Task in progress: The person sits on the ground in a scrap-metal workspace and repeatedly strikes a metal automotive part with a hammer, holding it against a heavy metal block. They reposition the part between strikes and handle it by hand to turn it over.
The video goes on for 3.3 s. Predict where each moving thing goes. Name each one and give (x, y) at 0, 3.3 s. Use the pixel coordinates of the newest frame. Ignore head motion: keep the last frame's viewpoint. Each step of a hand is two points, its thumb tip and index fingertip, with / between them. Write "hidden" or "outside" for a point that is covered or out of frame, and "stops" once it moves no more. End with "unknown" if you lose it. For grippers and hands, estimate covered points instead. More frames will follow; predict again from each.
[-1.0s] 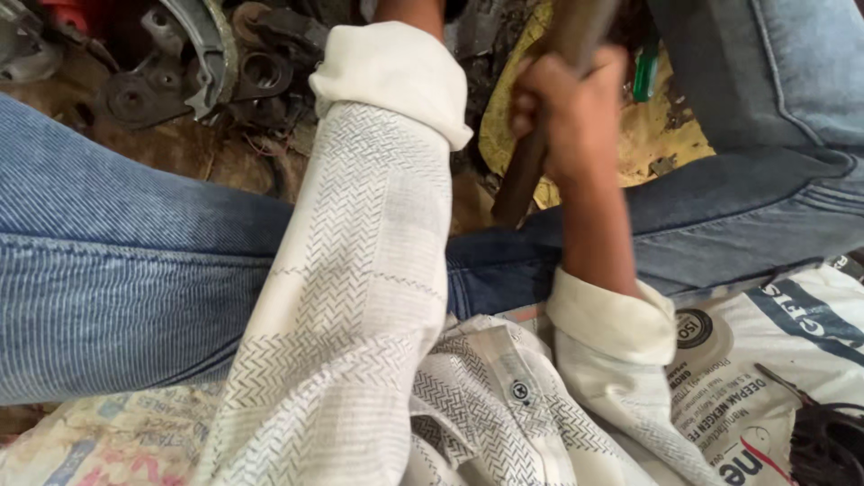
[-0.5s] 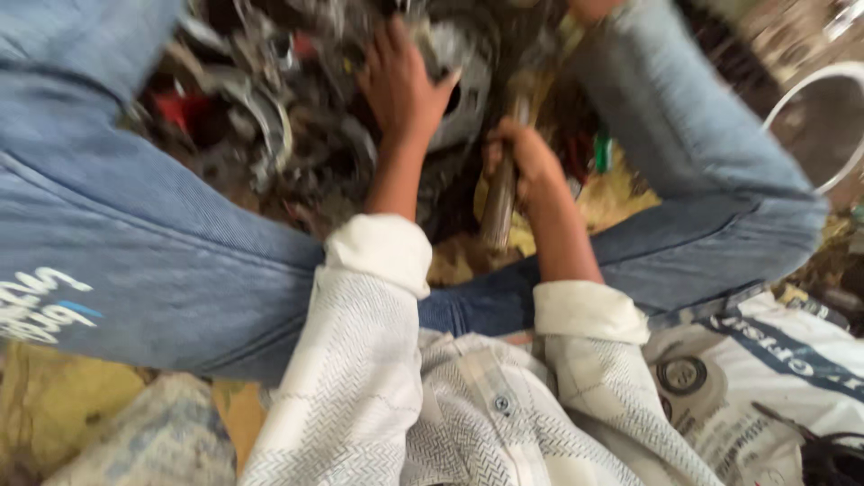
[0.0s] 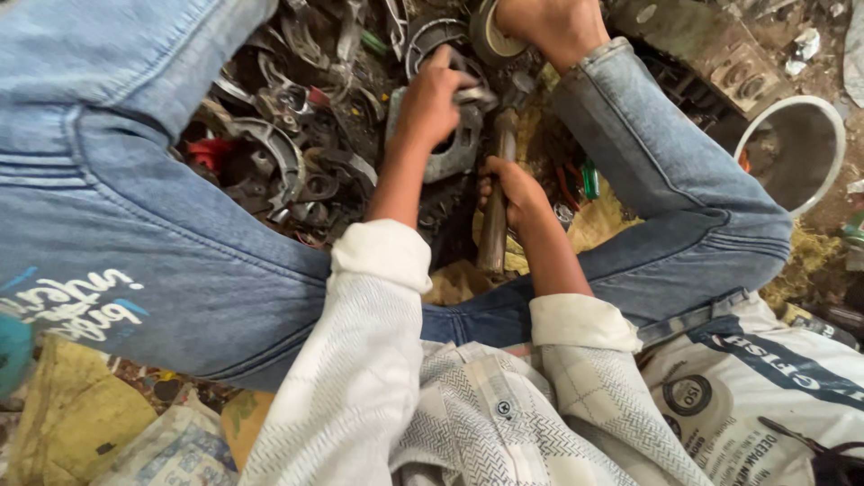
wooden-handled hammer: (502, 165) (530, 151)
curved metal automotive part: (467, 92) (445, 115)
left hand: (454, 99)/(475, 74) (454, 95)/(454, 72)
right hand: (478, 160)/(479, 166) (511, 183)/(511, 188)

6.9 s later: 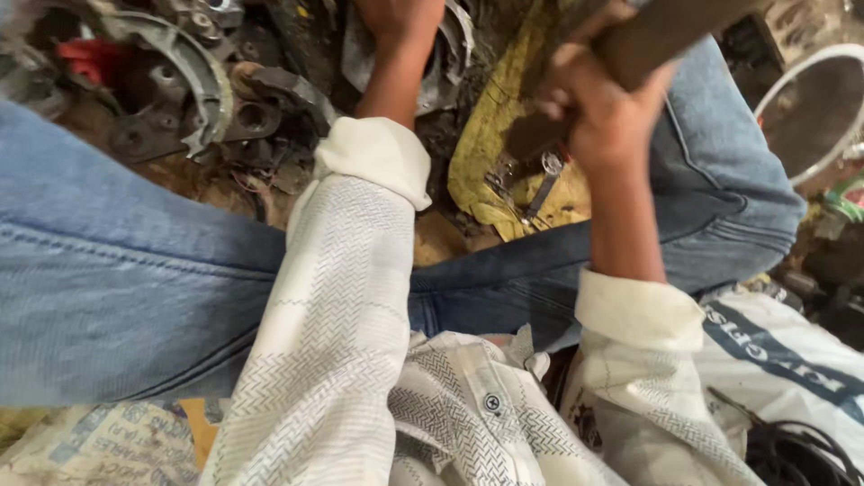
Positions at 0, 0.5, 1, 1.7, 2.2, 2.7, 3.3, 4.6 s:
wooden-handled hammer: (635, 47) (610, 67) (528, 97) (516, 79) (518, 88) (490, 93) (509, 96) (549, 81)
curved metal automotive part: hidden hidden hidden outside outside (429, 3) (438, 10) outside
right hand: (557, 91)/(565, 74) (558, 88)/(568, 82) (503, 85)/(515, 93) (494, 53)/(495, 60) (495, 63)/(494, 70) (466, 117)/(475, 104) (485, 122)/(492, 110) (524, 121)/(543, 106)

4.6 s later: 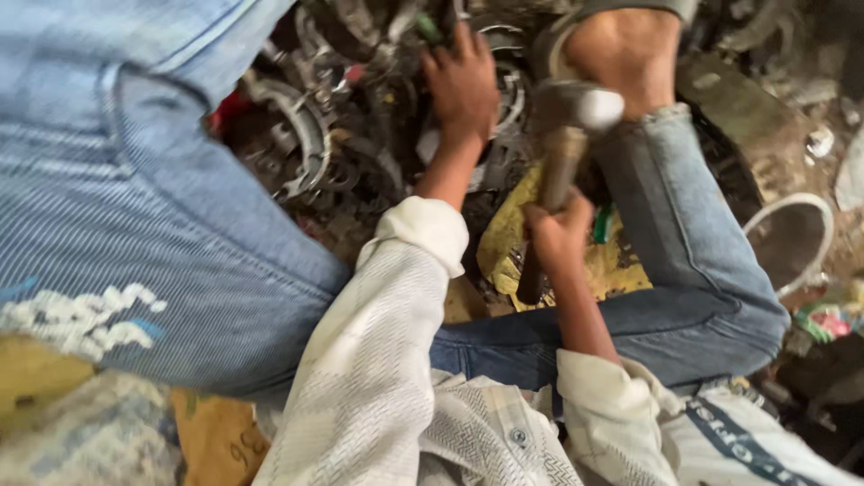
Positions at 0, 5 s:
wooden-handled hammer: (558, 175) (504, 180)
right hand: (532, 205)/(550, 196) (485, 193)/(496, 194)

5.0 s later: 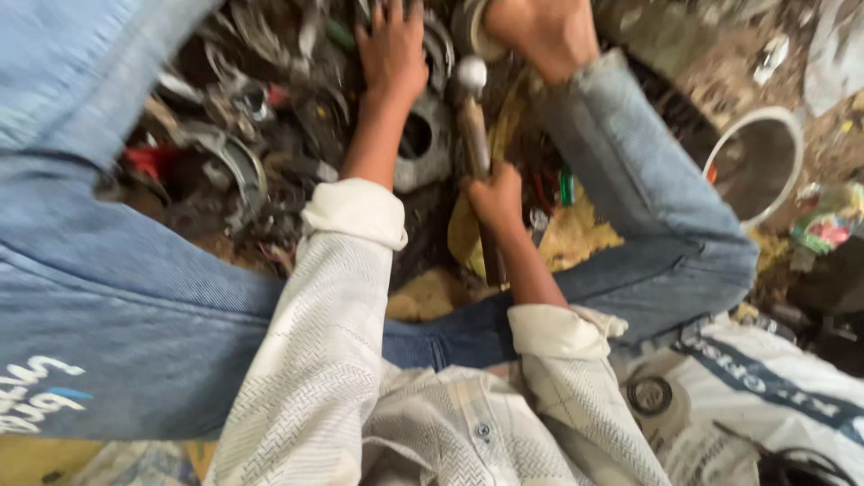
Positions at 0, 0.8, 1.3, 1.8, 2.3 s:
wooden-handled hammer: (479, 162) (479, 145) (469, 136) (464, 145) (515, 132)
curved metal automotive part: hidden (427, 91) (380, 117) (389, 109) (399, 117)
right hand: (464, 179)/(475, 177) (458, 147)/(469, 153) (441, 141)/(451, 142) (441, 147)/(450, 148) (487, 157)/(496, 145)

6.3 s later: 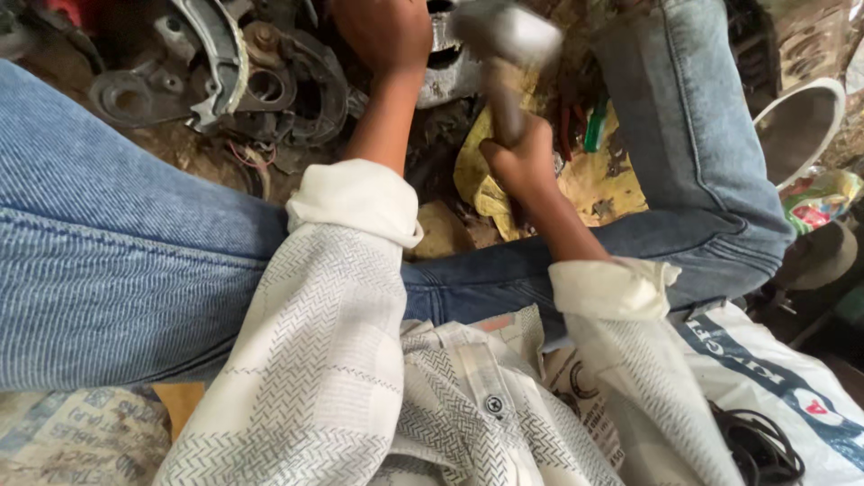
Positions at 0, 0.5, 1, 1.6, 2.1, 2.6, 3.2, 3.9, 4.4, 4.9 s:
wooden-handled hammer: (506, 101) (547, 99) (534, 87) (514, 155) stops
curved metal automotive part: hidden hidden (440, 11) outside outside outside outside outside outside outside
right hand: (495, 130)/(510, 115) (515, 122)/(526, 107) (512, 105)/(542, 77) (438, 59)/(424, 12) outside outside (473, 1)/outside outside (411, 79)/(416, 51) (359, 126)/(346, 67)

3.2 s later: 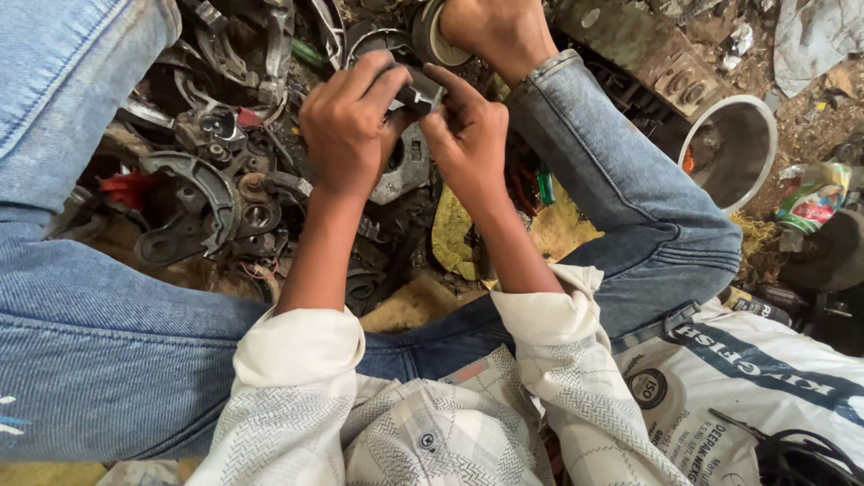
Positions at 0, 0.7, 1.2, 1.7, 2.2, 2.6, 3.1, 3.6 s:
wooden-handled hammer: (486, 223) (486, 223) (486, 223) (486, 223) (495, 174) (509, 179) (467, 179) (472, 160)
curved metal automotive part: (416, 90) (415, 88) (391, 62) (387, 61) (379, 96) (397, 98) stops
left hand: (410, 92)/(399, 72) (408, 83)/(418, 74) (412, 86)/(396, 15) (406, 78)/(388, 27) (401, 107)/(387, 78) (403, 113)/(393, 87) (399, 103)/(397, 94) (404, 101)/(392, 96)
right hand: (436, 110)/(431, 70) (454, 102)/(445, 91) (406, 178)/(407, 155) (368, 225)/(350, 182) (463, 184)/(508, 164) (505, 137)/(495, 153) (464, 182)/(458, 172) (454, 160)/(460, 167)

